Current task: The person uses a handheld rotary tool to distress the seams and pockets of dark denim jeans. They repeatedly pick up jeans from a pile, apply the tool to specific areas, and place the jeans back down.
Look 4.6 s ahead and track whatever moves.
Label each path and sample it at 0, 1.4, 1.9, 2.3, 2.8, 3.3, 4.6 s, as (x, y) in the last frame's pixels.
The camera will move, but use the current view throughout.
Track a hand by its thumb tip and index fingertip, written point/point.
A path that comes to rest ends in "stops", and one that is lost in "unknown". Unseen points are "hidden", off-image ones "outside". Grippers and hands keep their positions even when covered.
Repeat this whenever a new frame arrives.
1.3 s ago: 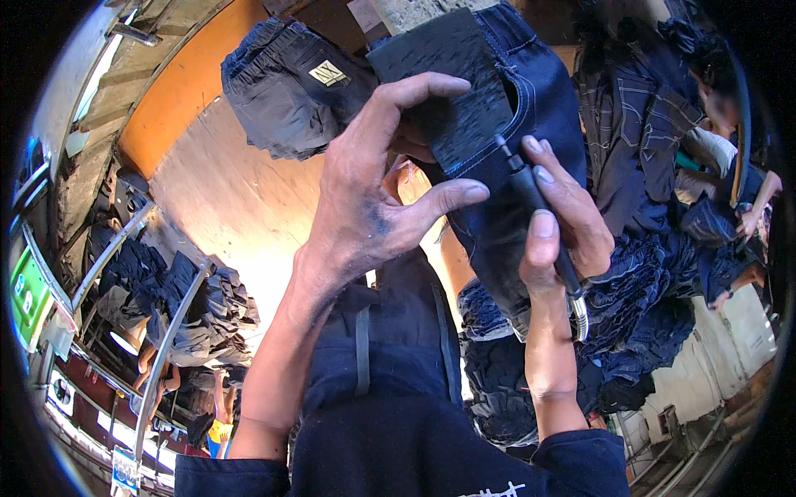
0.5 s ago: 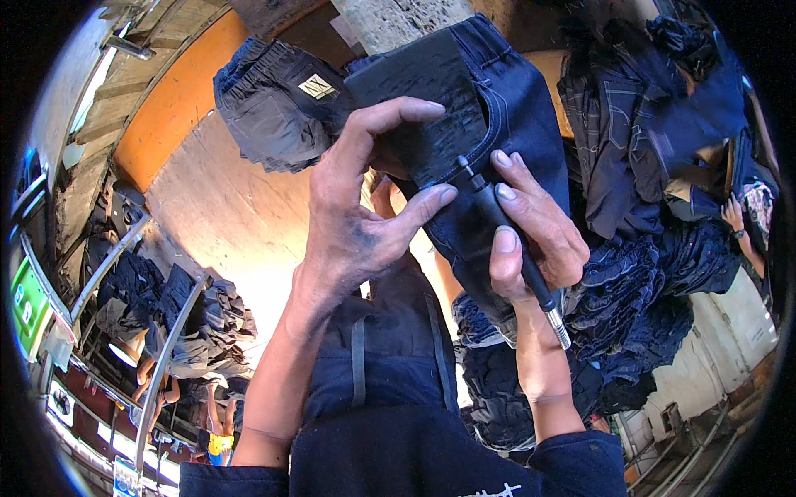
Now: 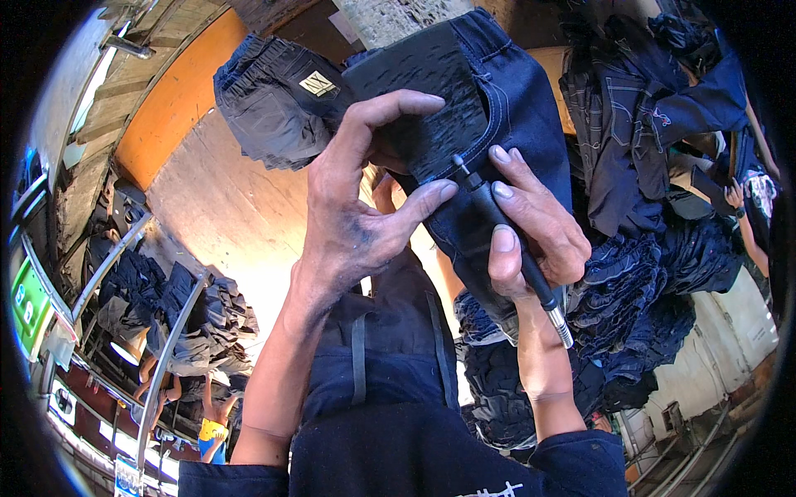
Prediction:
black handheld rotary tool: (500, 227) (529, 208) (524, 206) (526, 206) (522, 209) (521, 209) (509, 267)
dark denim shorts with white logo: (512, 155) (516, 162) (518, 155) (514, 157) (512, 156) (513, 152) (487, 159)
left hand: (449, 192)/(421, 101) (455, 184)/(419, 108) (456, 191)/(411, 99) (457, 191)/(412, 96) (455, 186)/(416, 95) (455, 185)/(414, 93) (395, 139)/(380, 140)
right hand: (504, 217)/(500, 182) (529, 202)/(528, 170) (526, 199)/(523, 167) (526, 200)/(525, 167) (525, 203)/(522, 167) (525, 211)/(524, 171) (492, 233)/(528, 233)

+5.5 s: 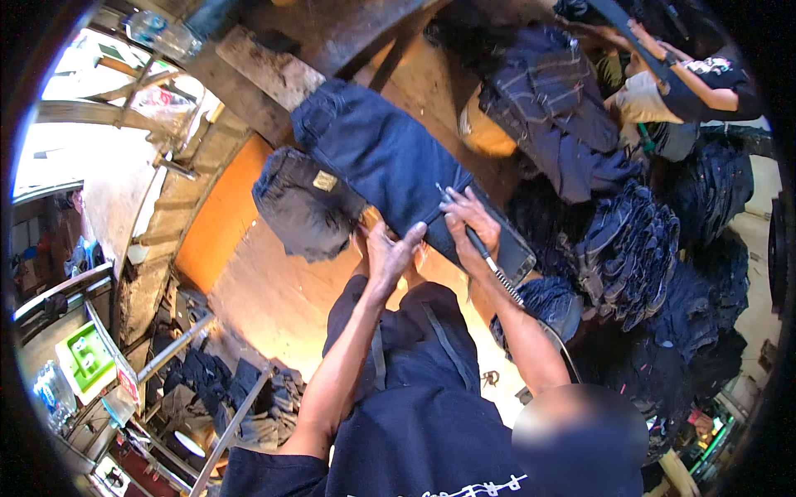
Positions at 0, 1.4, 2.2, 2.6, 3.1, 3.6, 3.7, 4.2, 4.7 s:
black handheld rotary tool: (469, 232) (455, 257) (450, 263) (475, 241) (454, 258) (461, 253) (463, 252) (470, 245) (479, 240)
dark denim shorts with white logo: (379, 155) (395, 186) stops
left hand: (420, 229)/(406, 217) (411, 239)/(410, 234) stops
right hand: (447, 216)/(447, 208) (445, 247)/(443, 233) (436, 254)/(435, 242) (465, 233)/(462, 218) (441, 252)/(438, 239) (449, 246)/(447, 232) (451, 244)/(449, 230) (461, 236)/(457, 220) (468, 231)/(465, 216)

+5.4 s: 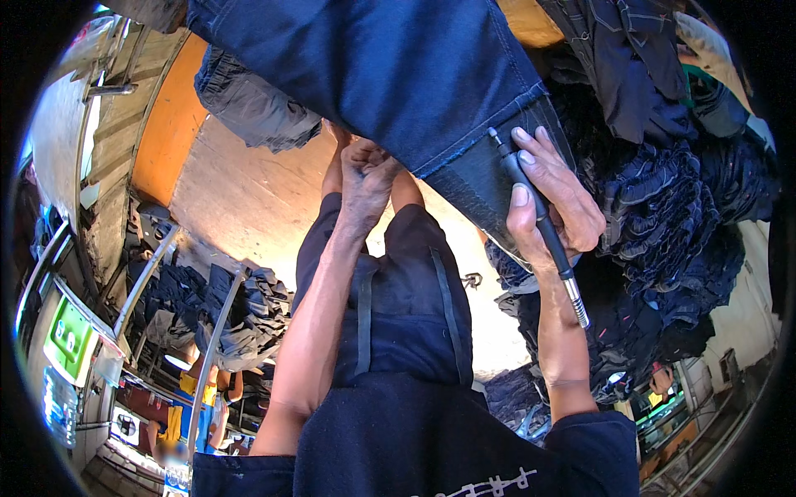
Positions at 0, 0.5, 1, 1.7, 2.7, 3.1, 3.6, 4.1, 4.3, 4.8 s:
black handheld rotary tool: (534, 205) (542, 195) (539, 198) (518, 212) (532, 213) (577, 169) (608, 173) (454, 118) (440, 124) (437, 125)
dark denim shorts with white logo: (392, 72) (389, 72) (389, 71) (389, 74) (426, 71) (443, 55) (437, 79) (419, 47) (407, 38) (395, 35)
left hand: (401, 153)/(401, 141) (399, 155)/(399, 142) (400, 156)/(403, 137) (403, 153)/(405, 143) (430, 47)/(402, 47) (496, 126)/(528, 51) (416, 81)/(428, 17) (364, 83)/(256, 13) (362, 78)/(264, 11) (363, 78)/(265, 12)
right hand: (520, 181)/(521, 153) (528, 174)/(533, 144) (525, 174)/(530, 145) (505, 190)/(504, 164) (532, 180)/(546, 173) (548, 116)/(593, 104) (587, 103)/(598, 93) (429, 96)/(427, 62) (416, 101)/(411, 71) (413, 100)/(410, 70)

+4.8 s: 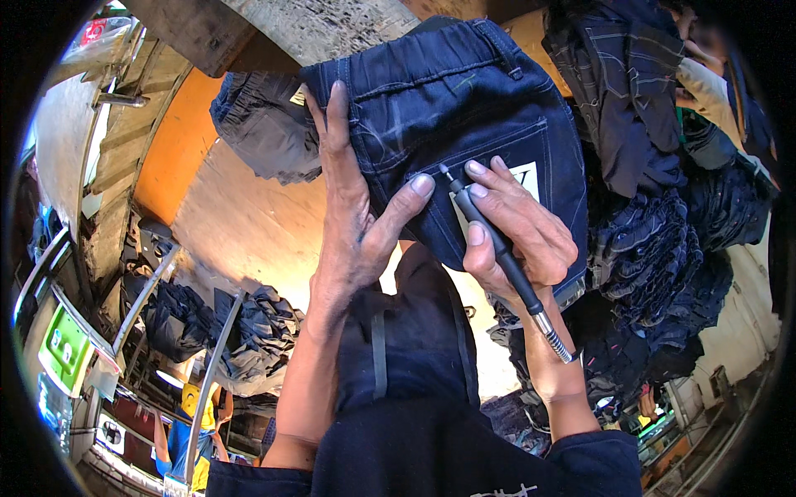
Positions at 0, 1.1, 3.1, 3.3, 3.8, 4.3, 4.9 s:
black handheld rotary tool: (493, 242) (516, 225) (548, 216) (549, 206) (623, 261) (571, 273) (586, 278)
dark denim shorts with white logo: (463, 149) (466, 143) hidden hidden (517, 186) (479, 196) (534, 273)
right hand: (474, 217)/(475, 190) (506, 208)/(504, 173) (539, 199)/(540, 168) (539, 191)/(538, 159) (632, 253)/(611, 218) (573, 255)/(586, 253) (577, 260)/(593, 258)

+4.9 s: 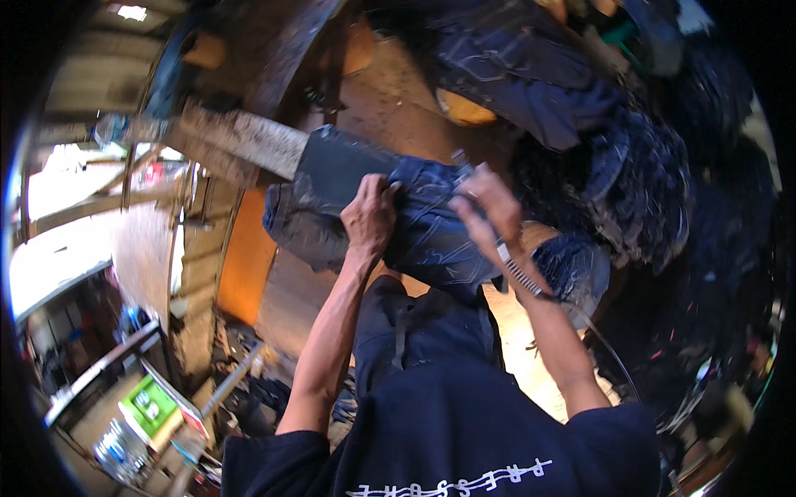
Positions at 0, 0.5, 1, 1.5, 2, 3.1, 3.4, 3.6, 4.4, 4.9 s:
black handheld rotary tool: (483, 209) (459, 228) (432, 219) (381, 182) (355, 213) (352, 205) (365, 195) (363, 194) (362, 193) (368, 179)
dark denim shorts with white logo: (435, 224) (434, 190) (421, 182) (425, 185) (428, 180) (433, 186) (427, 191) (426, 192) (426, 195) (420, 201)
left hand: (397, 182)/(385, 185) (347, 152)/(335, 154) (347, 204)/(348, 172) (342, 211)/(347, 168) (334, 221)/(345, 161) (336, 207)/(345, 153) (333, 208)/(346, 151) (333, 210)/(345, 153) (337, 216)/(351, 155) (335, 217)/(350, 154)
right hand: (468, 201)/(469, 190) (437, 227)/(441, 213) (415, 204)/(416, 197) (371, 185)/(372, 170) (351, 211)/(345, 201) (350, 200)/(346, 188) (361, 192)/(355, 182) (360, 192)/(353, 181) (361, 187)/(355, 176) (365, 176)/(360, 162)

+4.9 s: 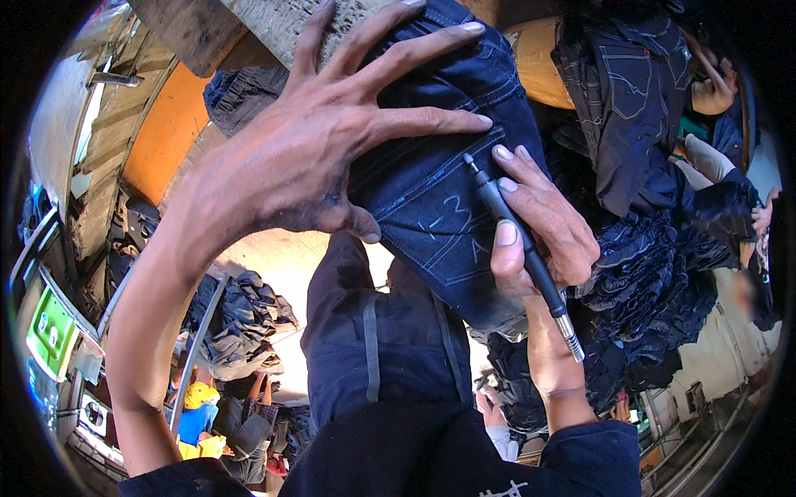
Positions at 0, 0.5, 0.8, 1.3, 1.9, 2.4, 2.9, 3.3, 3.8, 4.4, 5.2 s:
black handheld rotary tool: (514, 231) (513, 227) (509, 235) (549, 311) (535, 380) (389, 348) (445, 372) (503, 339) (519, 339) (493, 371) (529, 280)
dark denim shorts with white logo: (450, 174) (439, 155) (432, 145) (420, 128) (505, 274) (338, 184) (286, 127) stops
dark denim shorts: (519, 295) (519, 295) (519, 295) (519, 295) (519, 295) (519, 295) (519, 295) (521, 297) (520, 292) (516, 279) (460, 175)
right hand: (508, 218)/(508, 176) (504, 213)/(507, 176) (515, 226)/(516, 178) (544, 287)/(565, 278) (549, 366)/(559, 364) (385, 325)/(397, 318) (449, 358)/(453, 357) (503, 322)/(515, 333) (524, 329)/(531, 333) (506, 356)/(521, 364) (521, 255)/(554, 256)

